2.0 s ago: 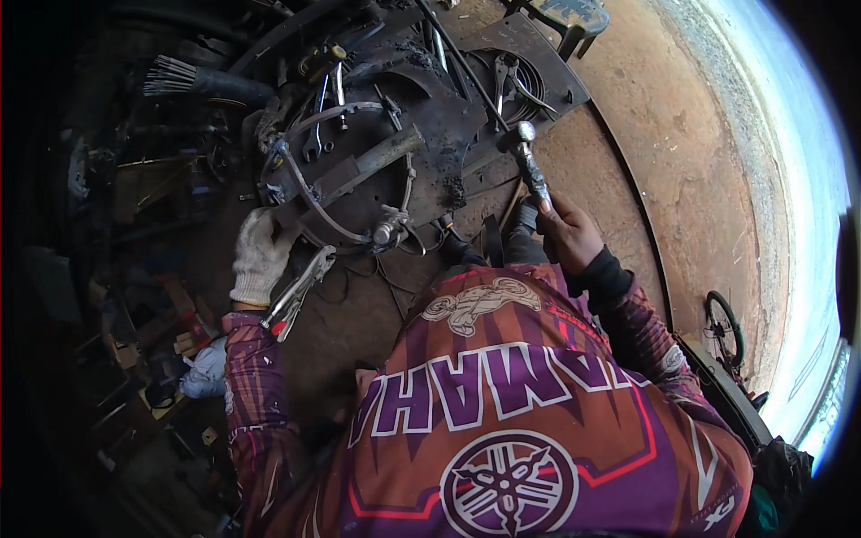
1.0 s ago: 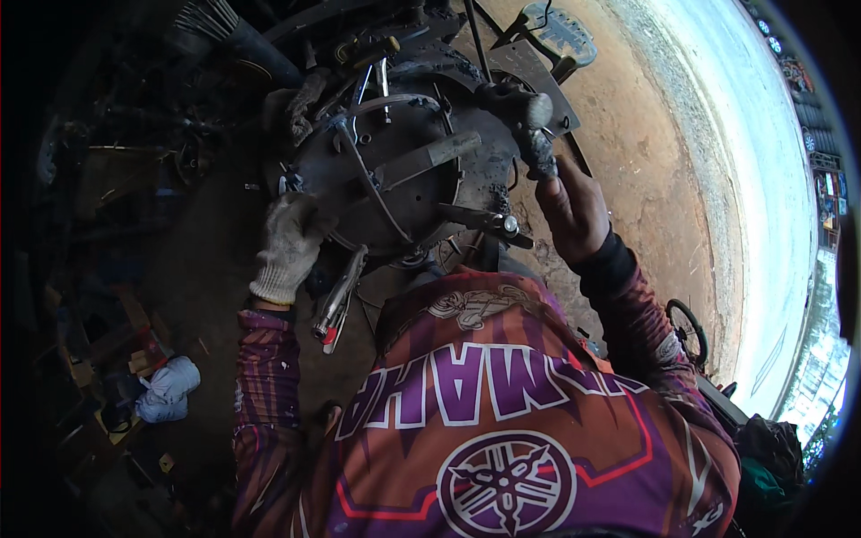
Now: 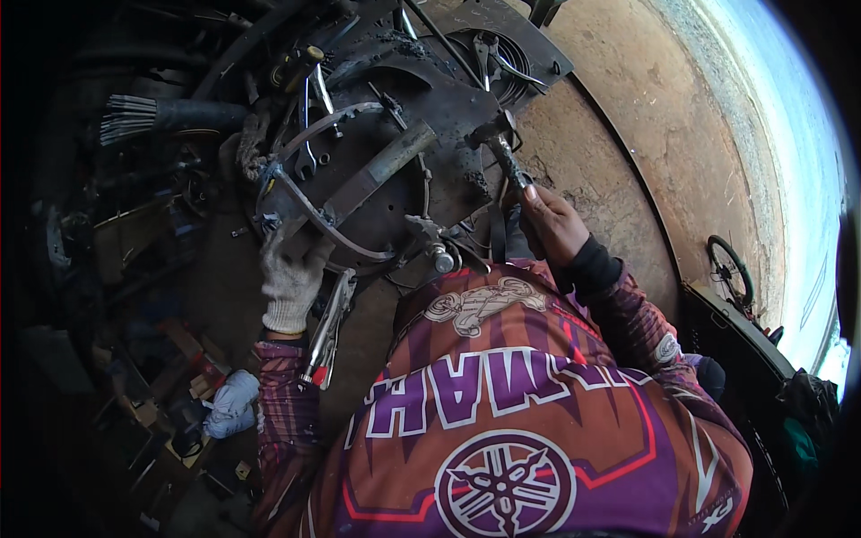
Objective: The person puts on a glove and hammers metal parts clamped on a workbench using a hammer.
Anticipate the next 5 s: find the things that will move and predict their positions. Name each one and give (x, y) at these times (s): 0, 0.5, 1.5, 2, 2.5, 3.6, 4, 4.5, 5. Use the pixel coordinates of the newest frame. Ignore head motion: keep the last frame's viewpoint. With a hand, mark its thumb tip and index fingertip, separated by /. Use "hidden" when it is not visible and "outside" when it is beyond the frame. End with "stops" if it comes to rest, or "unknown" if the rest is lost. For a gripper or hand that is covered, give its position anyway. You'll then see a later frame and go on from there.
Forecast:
ball-peen hammer with metal handle: (506, 156) (505, 147) (483, 138) (465, 133) (486, 131) (486, 158) (487, 158) (502, 167) (502, 152)
left hand: (328, 241)/(307, 219) (326, 250)/(314, 225) (314, 247)/(292, 218) (316, 237)/(304, 214) (324, 239)/(309, 217) (337, 238)/(327, 222) stops
right hand: (530, 186)/(509, 209) (527, 183)/(521, 208) (511, 179)/(511, 197) (491, 191)/(492, 182) (494, 192)/(503, 180) (509, 185)/(494, 207) (507, 185)/(491, 207) (526, 215)/(506, 233) (519, 210)/(501, 226)

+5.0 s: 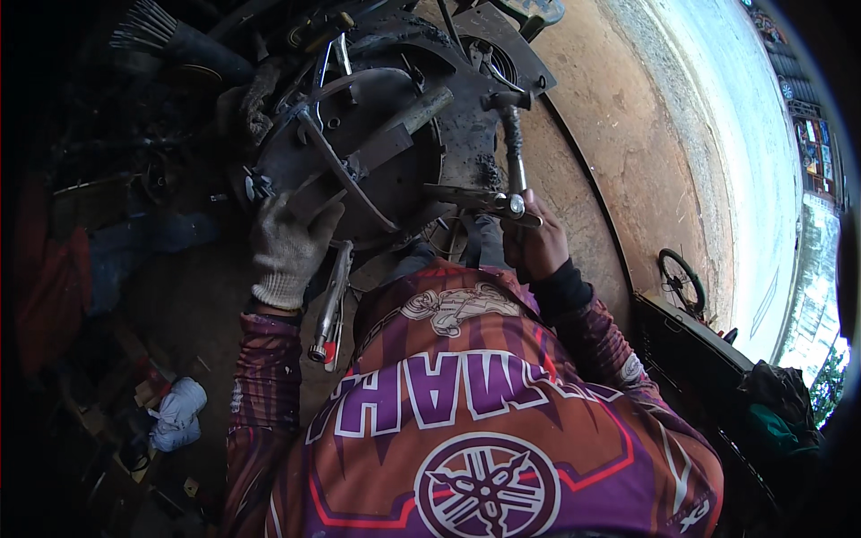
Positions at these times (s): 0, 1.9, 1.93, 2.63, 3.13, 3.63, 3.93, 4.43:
ball-peen hammer with metal handle: (513, 139) (484, 149) (504, 145) (502, 150) (481, 154) (469, 156) (544, 142) (488, 154)
right hand: (525, 193)/(504, 209) (516, 204)/(497, 219) (525, 195)/(505, 218) (518, 192)/(501, 219) (499, 213)/(488, 223) (487, 204)/(474, 227) (537, 197)/(512, 214) (528, 198)/(504, 214)

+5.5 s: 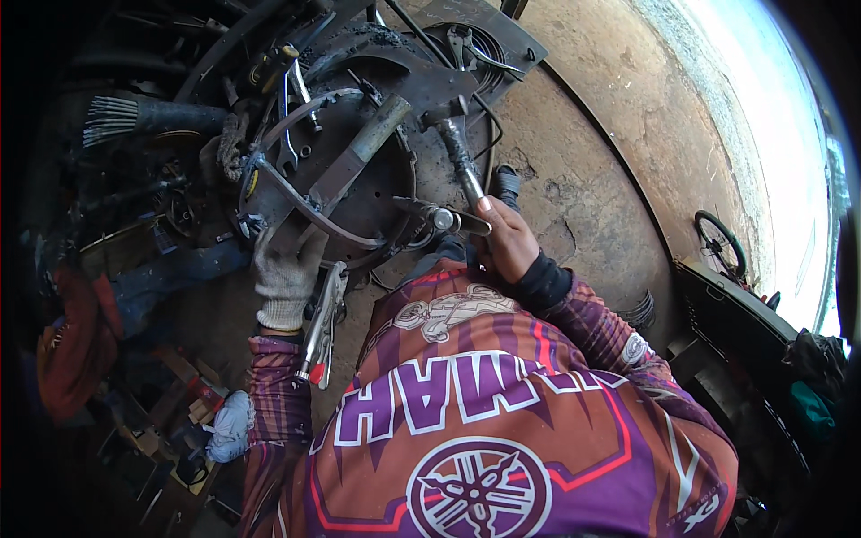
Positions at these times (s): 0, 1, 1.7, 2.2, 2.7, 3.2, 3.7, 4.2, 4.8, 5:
ball-peen hammer with metal handle: (457, 149) (522, 122) (486, 138) (487, 131) (471, 116) (509, 128) (457, 124) (460, 114) (469, 100) (466, 102)
left hand: (319, 235)/(305, 217) (316, 240)/(310, 217) (320, 232)/(311, 212) (319, 236)/(311, 218) (316, 230)/(289, 209) (322, 233)/(298, 212) (321, 233)/(312, 221) (320, 232)/(319, 230) (313, 229)/(313, 217) (316, 227)/(294, 214)
right hand: (482, 200)/(471, 226) (509, 197)/(496, 187) (488, 209)/(487, 201) (491, 202)/(486, 202) (490, 199)/(490, 177) (535, 194)/(525, 181) (496, 181)/(502, 164) (500, 172)/(507, 152) (502, 158)/(508, 148) (500, 162)/(505, 147)

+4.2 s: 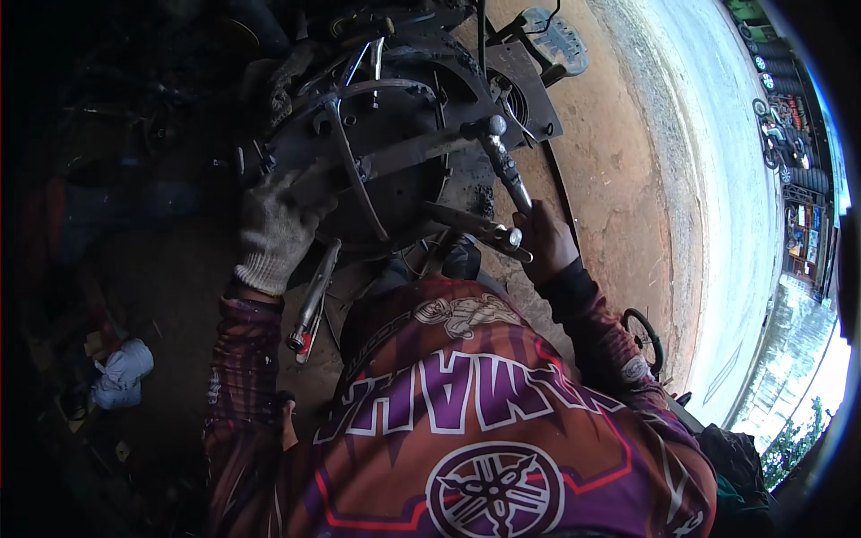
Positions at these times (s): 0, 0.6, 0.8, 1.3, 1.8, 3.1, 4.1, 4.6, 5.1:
ball-peen hammer with metal handle: (499, 159) (515, 152) (511, 151) (571, 119) (595, 41) (386, 94) (269, 237) (257, 246) outside
left hand: (320, 206)/(318, 203) (317, 199)/(321, 188) (318, 200)/(301, 176) (236, 220)/(219, 185) (264, 227)/(251, 209) (267, 197)/(271, 177) (273, 196)/(280, 173) (279, 196)/(284, 171) (278, 195)/(276, 172)
right hand: (512, 220)/(522, 206) (521, 209)/(526, 203) (517, 212)/(524, 201) (574, 184)/(556, 182) (617, 135)/(591, 123) (458, 140)/(455, 121) (318, 218)/(308, 198) (314, 224)/(289, 204) (591, 61)/(584, 44)

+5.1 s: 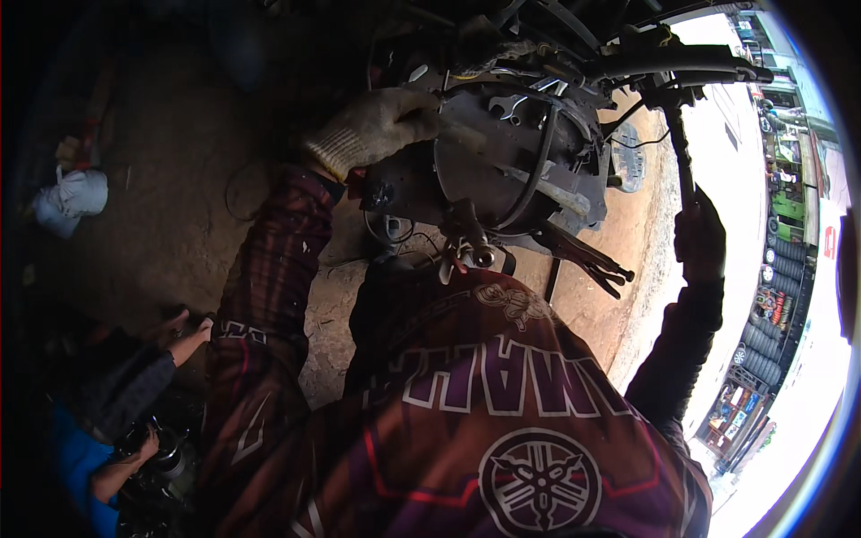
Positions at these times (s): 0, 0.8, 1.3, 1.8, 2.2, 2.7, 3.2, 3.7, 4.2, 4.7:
ball-peen hammer with metal handle: (677, 137) (593, 152) (601, 182) (596, 191) (564, 174) (560, 188) (602, 198) (663, 230) (529, 161) (441, 173)
left hand: (428, 124)/(433, 106) (369, 124)/(363, 98) (401, 150)/(412, 136) (390, 150)/(409, 132) (348, 170)/(350, 138) (399, 165)/(400, 136) (402, 157)/(409, 142) (386, 121)/(384, 109) (409, 124)/(405, 107) (401, 135)/(403, 111)
right hand: (692, 196)/(687, 183) (599, 185)/(588, 179) (596, 214)/(588, 211) (584, 225)/(582, 218) (562, 214)/(560, 207) (566, 232)/(563, 218) (597, 242)/(593, 233) (636, 265)/(624, 264) (611, 194)/(604, 171) (490, 158)/(498, 146)

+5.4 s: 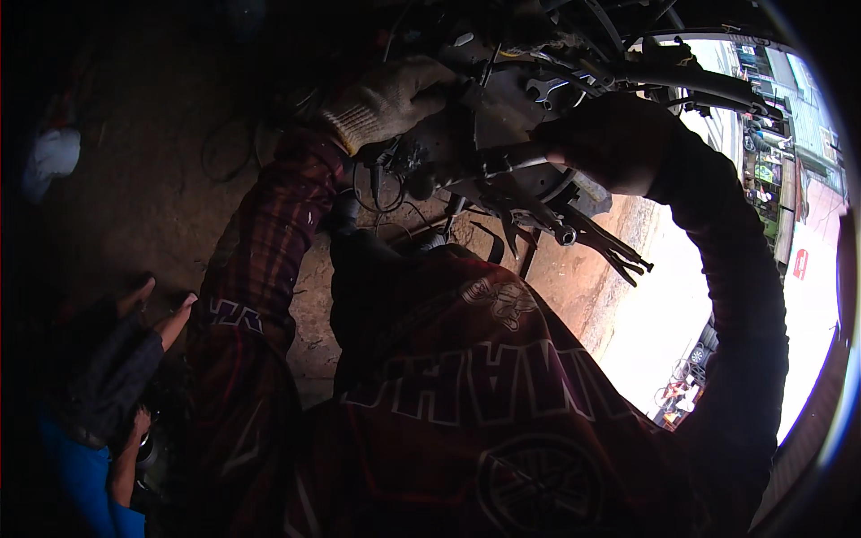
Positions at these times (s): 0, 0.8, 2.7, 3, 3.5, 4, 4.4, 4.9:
ball-peen hammer with metal handle: (478, 165) (482, 161) (508, 287) (495, 242) (496, 233) (500, 243) (455, 287) (463, 229)
left hand: (443, 99)/(452, 79) (431, 104)/(440, 82) (482, 186)/(485, 160) (460, 182)/(486, 161) (439, 167)/(478, 152) (438, 168)/(479, 150) (462, 179)/(485, 157) (458, 181)/(486, 165)
right hand: (555, 148)/(547, 142) (546, 151)/(534, 134) (504, 315)/(489, 306) (486, 269)/(470, 269) (485, 271)/(472, 259) (489, 271)/(470, 265) (471, 299)/(472, 282) (456, 269)/(463, 265)

